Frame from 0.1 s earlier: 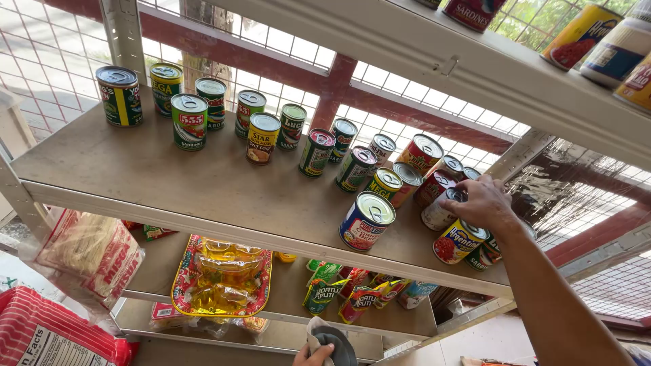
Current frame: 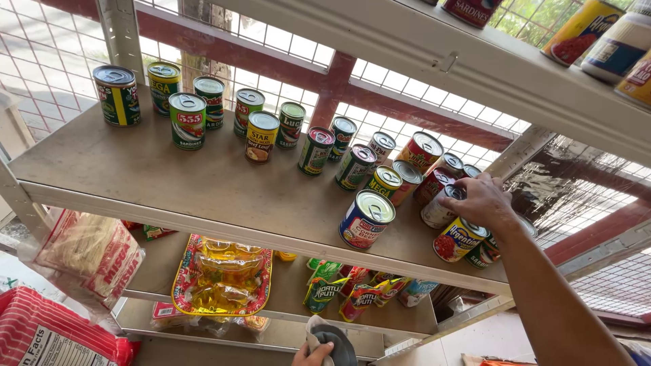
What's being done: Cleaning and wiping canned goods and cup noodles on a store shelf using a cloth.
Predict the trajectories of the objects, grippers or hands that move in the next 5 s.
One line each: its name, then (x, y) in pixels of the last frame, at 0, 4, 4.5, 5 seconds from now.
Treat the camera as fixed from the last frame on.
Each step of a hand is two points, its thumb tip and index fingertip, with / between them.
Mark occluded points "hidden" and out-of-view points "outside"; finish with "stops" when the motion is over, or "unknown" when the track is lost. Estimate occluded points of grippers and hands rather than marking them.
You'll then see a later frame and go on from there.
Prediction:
yellow Argentina corned beef can: (581, 34) hidden (357, 335) (375, 334)

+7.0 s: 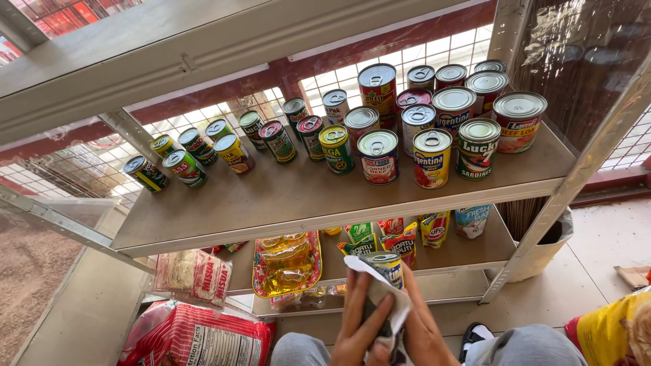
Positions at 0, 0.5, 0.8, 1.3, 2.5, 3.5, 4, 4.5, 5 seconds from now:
grey and white cloth: (380, 305) (341, 289) (379, 305) (352, 286) (354, 300) (370, 306) (357, 294) (353, 293) (343, 292)
yellow Argentina corned beef can: (384, 280) (365, 298) (391, 283) (376, 293) (384, 291) (405, 291) (392, 294) (389, 289) (371, 299)
left hand: (390, 342)/(394, 297) (353, 316)/(344, 283) (374, 291)/(373, 269) (379, 304)/(351, 266) (380, 318)/(373, 274) (398, 331)/(389, 276) (373, 315)/(382, 280) (371, 314)/(379, 278) (363, 314)/(365, 272)
right hand: (403, 295)/(393, 261) (385, 302)/(369, 271) (409, 292)/(398, 264) (391, 302)/(384, 275) (376, 302)/(390, 260) (411, 293)/(423, 254) (405, 278)/(396, 258) (408, 276)/(404, 252) (374, 304)/(380, 278)

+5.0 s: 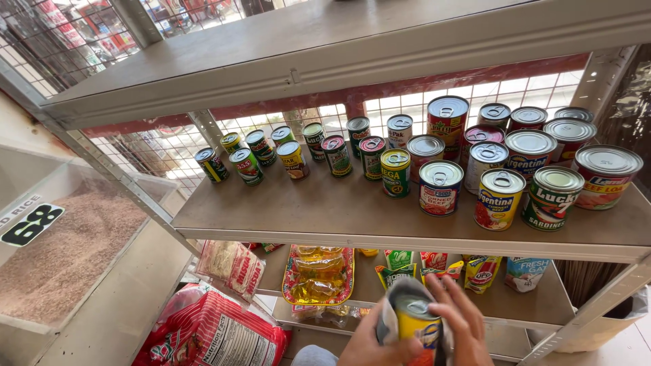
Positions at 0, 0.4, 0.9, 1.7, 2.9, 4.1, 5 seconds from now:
grey and white cloth: (392, 315) (394, 299) (392, 291) (399, 294) (403, 335) (441, 317) (399, 312)
yellow Argentina corned beef can: (418, 328) (412, 331) (409, 332) (415, 335) (434, 331) (454, 333) (447, 338)
left hand: (412, 342)/(415, 299) (361, 305)/(403, 302) (385, 307)/(399, 294) (387, 311)/(413, 303) (422, 361)/(425, 313) (443, 354)/(447, 313) (355, 295)/(405, 276)
right hand: (418, 335)/(429, 309) (414, 341)/(427, 298) (419, 320)/(419, 292) (423, 332)/(420, 300) (442, 337)/(447, 303) (445, 360)/(466, 291) outside/(471, 295)

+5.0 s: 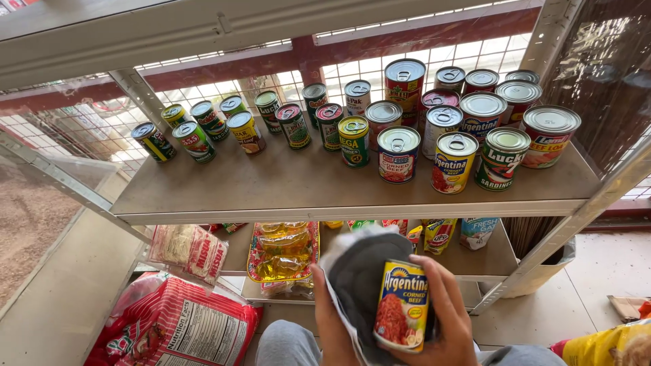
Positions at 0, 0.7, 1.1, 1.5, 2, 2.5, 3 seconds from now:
grey and white cloth: (358, 285) (386, 292) (375, 300) (365, 305) (363, 302) (360, 307) (360, 301)
yellow Argentina corned beef can: (403, 305) (414, 289) (398, 289) (395, 297) (392, 294) stops
left hand: (313, 273)/(363, 249) (392, 304)/(385, 269) (397, 315)/(390, 270) (380, 316)/(380, 280) (382, 318)/(382, 286) (375, 316)/(378, 290) (379, 311)/(376, 283)
right hand: (377, 336)/(424, 261) (404, 318)/(428, 256) (394, 309)/(410, 259) (382, 325)/(411, 260) (381, 322)/(408, 261) (375, 319)/(410, 259) (379, 324)/(407, 255)

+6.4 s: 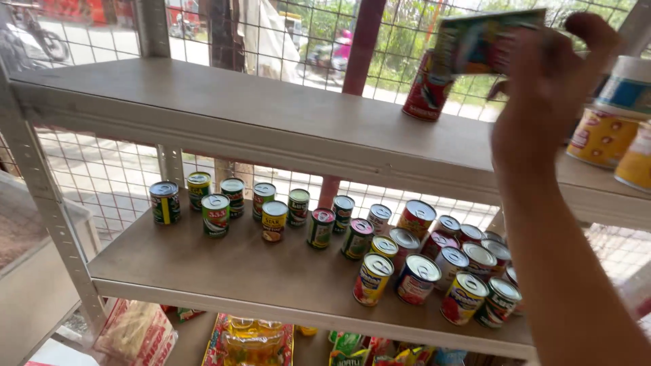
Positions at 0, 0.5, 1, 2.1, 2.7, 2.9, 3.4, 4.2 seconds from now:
green Young's Town sardines can: (488, 44) (423, 301) outside outside outside outside outside outside

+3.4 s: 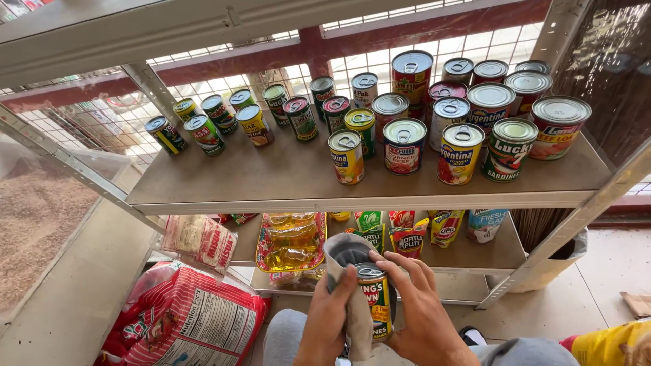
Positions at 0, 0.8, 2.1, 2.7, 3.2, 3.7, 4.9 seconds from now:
grey and white cloth: (348, 280) (360, 294) (350, 275) (361, 283) (362, 283) (367, 301) (373, 305)
green Young's Town sardines can: (371, 302) (382, 288) (389, 284) (383, 294) (386, 298) (409, 282) (392, 294)
left hand: (349, 271)/(360, 267) (347, 283)/(367, 266) (348, 280)/(356, 274) (372, 292)/(376, 274) (359, 275)/(373, 270) (370, 314)/(373, 286) (392, 310)/(392, 283)
right hand: (374, 336)/(376, 262) (387, 318)/(391, 253) (383, 303)/(407, 247) (387, 290)/(385, 264) (392, 294)/(386, 269) (390, 313)/(426, 251) (399, 331)/(398, 262)

